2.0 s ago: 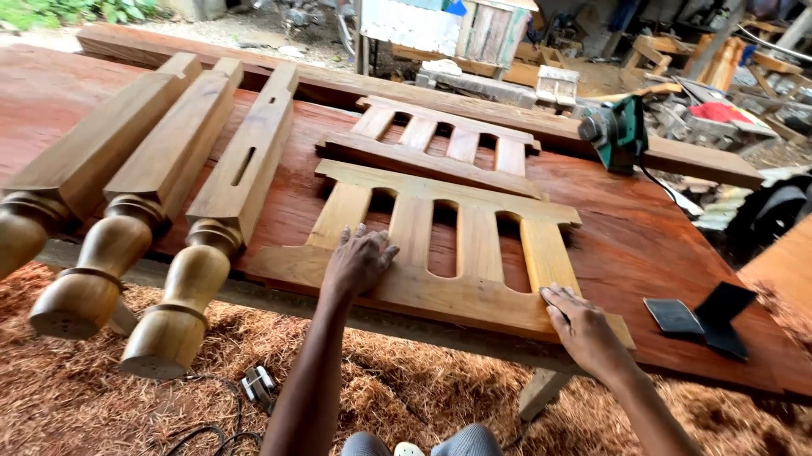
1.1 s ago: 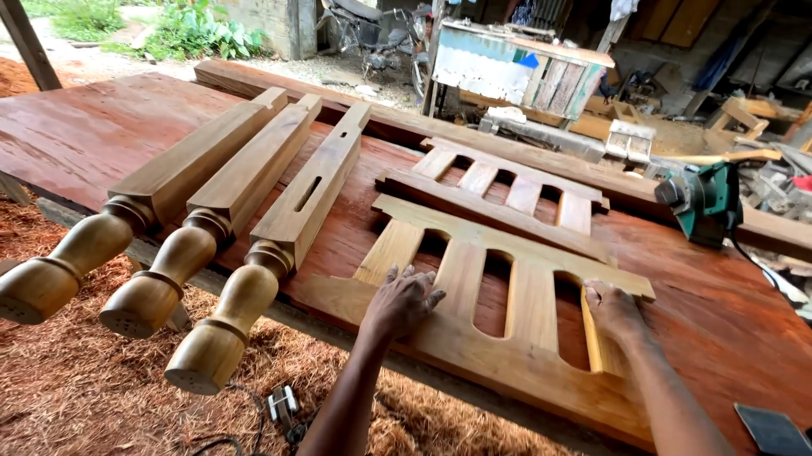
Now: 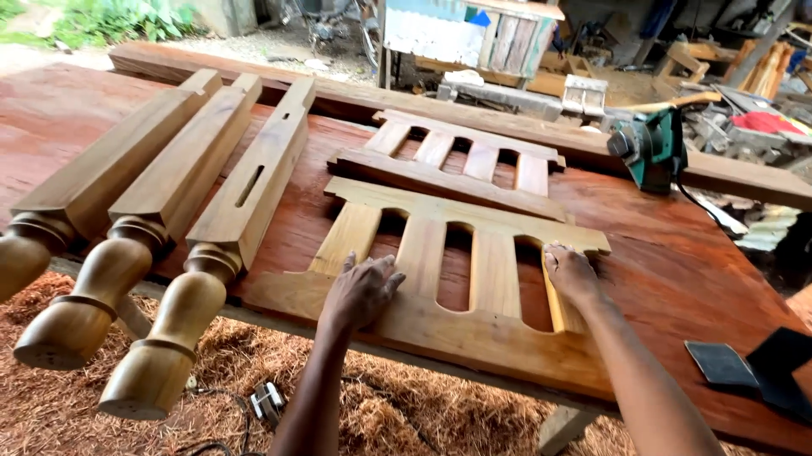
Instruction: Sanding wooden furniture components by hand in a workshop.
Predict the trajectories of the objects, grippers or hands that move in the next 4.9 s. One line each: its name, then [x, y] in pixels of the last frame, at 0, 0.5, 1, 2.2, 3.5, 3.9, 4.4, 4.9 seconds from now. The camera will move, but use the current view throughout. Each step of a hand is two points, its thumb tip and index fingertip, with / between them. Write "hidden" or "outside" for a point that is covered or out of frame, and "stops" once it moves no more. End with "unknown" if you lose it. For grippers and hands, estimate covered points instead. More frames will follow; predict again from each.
small folded piece of sandpaper: [551, 251] [559, 292] [561, 303] [570, 328] [571, 325] [556, 268] [552, 248] [585, 330]
right hand: [548, 256]/[546, 248] [561, 303]/[557, 287] [566, 315]/[562, 299] [573, 342]/[569, 321] [577, 342]/[572, 321] [558, 276]/[554, 265] [549, 252]/[546, 243] [591, 348]/[585, 328]

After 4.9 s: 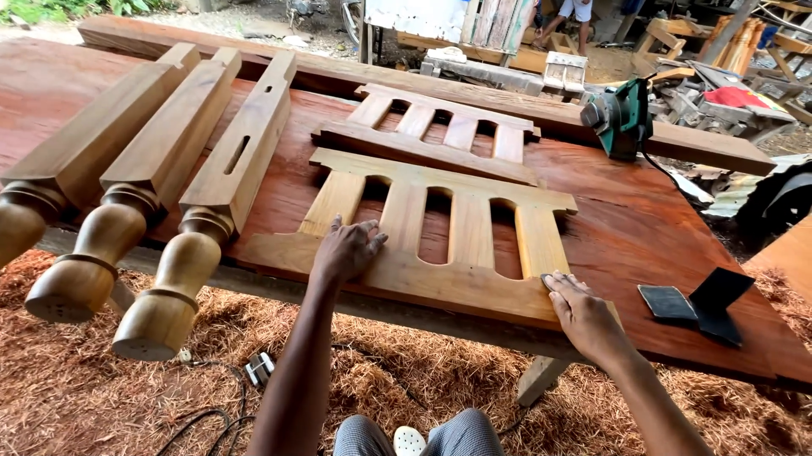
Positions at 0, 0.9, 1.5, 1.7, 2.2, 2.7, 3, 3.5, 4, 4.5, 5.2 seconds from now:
small folded piece of sandpaper: [548, 279] [529, 201] [555, 269] [549, 243] [539, 202] [561, 270] [562, 247] [557, 218] [553, 272] [535, 212] [549, 245]
right hand: [553, 294]/[548, 277] [528, 208]/[528, 206] [559, 284]/[554, 268] [551, 254]/[546, 244] [538, 207]/[535, 204] [566, 282]/[559, 267] [570, 256]/[564, 243] [556, 222]/[555, 214] [553, 286]/[554, 271] [534, 215]/[534, 208] [553, 257]/[549, 244]

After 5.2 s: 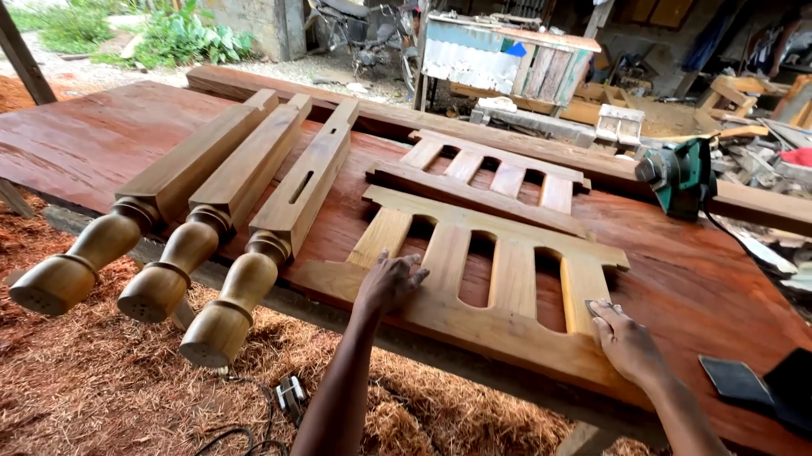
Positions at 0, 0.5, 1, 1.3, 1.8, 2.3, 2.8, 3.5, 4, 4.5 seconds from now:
small folded piece of sandpaper: [594, 305] [590, 298] [571, 255] [573, 271] [579, 322] [574, 259] [580, 280] [589, 271] [596, 273] [610, 329]
right hand: [598, 319]/[594, 303] [592, 311]/[588, 295] [569, 258]/[570, 250] [575, 282]/[573, 269] [583, 336]/[580, 316] [574, 265]/[571, 262] [583, 289]/[578, 277] [593, 280]/[587, 269] [597, 284]/[593, 272] [618, 344]/[610, 324]

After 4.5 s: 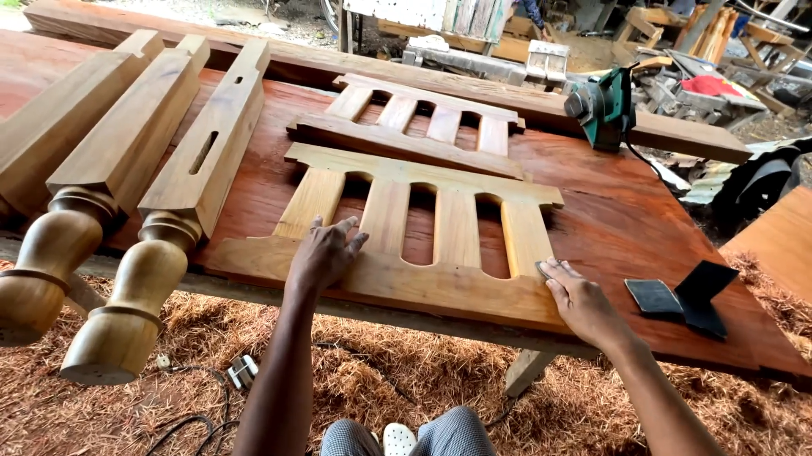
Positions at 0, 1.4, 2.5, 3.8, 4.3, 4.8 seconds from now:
small folded piece of sandpaper: [543, 267] [523, 252] [517, 260] [526, 221] [520, 212] [523, 225]
left hand: [367, 235]/[352, 217] [365, 227]/[354, 213] [366, 228]/[353, 213] [367, 223]/[354, 206] stops
right hand: [550, 281]/[544, 263] [527, 266]/[520, 249] [526, 276]/[517, 259] [523, 238]/[503, 225] [519, 232]/[505, 226] [524, 252]/[500, 232]

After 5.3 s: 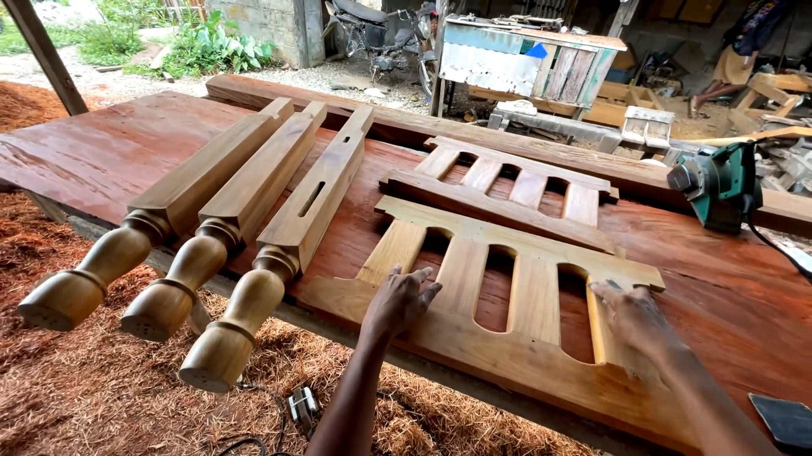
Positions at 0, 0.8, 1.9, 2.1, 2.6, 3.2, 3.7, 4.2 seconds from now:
small folded piece of sandpaper: [610, 286] [628, 365] [626, 354] [626, 360] [618, 338] [604, 333] [609, 338] [621, 346]
left hand: [440, 285]/[429, 270] [438, 287]/[429, 273] [441, 284]/[433, 273] [440, 285]/[433, 275] [440, 287]/[432, 277] [447, 296]/[437, 286] [450, 297]/[442, 273] [449, 299]/[441, 279]
right hand: [602, 302]/[593, 287] [614, 380]/[623, 350] [617, 355]/[617, 334] [615, 360]/[616, 337] [612, 347]/[611, 330] [594, 349]/[595, 331] [607, 350]/[607, 329] [618, 366]/[619, 339]

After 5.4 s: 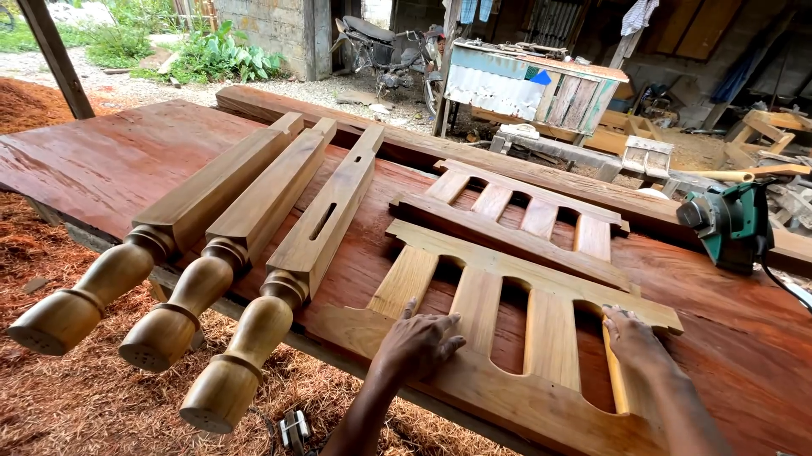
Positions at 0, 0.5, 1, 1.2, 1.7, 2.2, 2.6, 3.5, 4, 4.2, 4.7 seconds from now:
small folded piece of sandpaper: [610, 312] [622, 346] [636, 394] [628, 366] [617, 327] [644, 390] [628, 338] [646, 385] [618, 302] [617, 300] [652, 390]
right hand: [605, 323]/[602, 312] [621, 365]/[616, 343] [638, 415]/[632, 387] [630, 388]/[624, 363] [612, 343]/[611, 325] [647, 401]/[635, 379] [627, 352]/[621, 332] [647, 410]/[640, 382] [616, 311]/[612, 300] [612, 310]/[610, 297] [657, 407]/[642, 383]

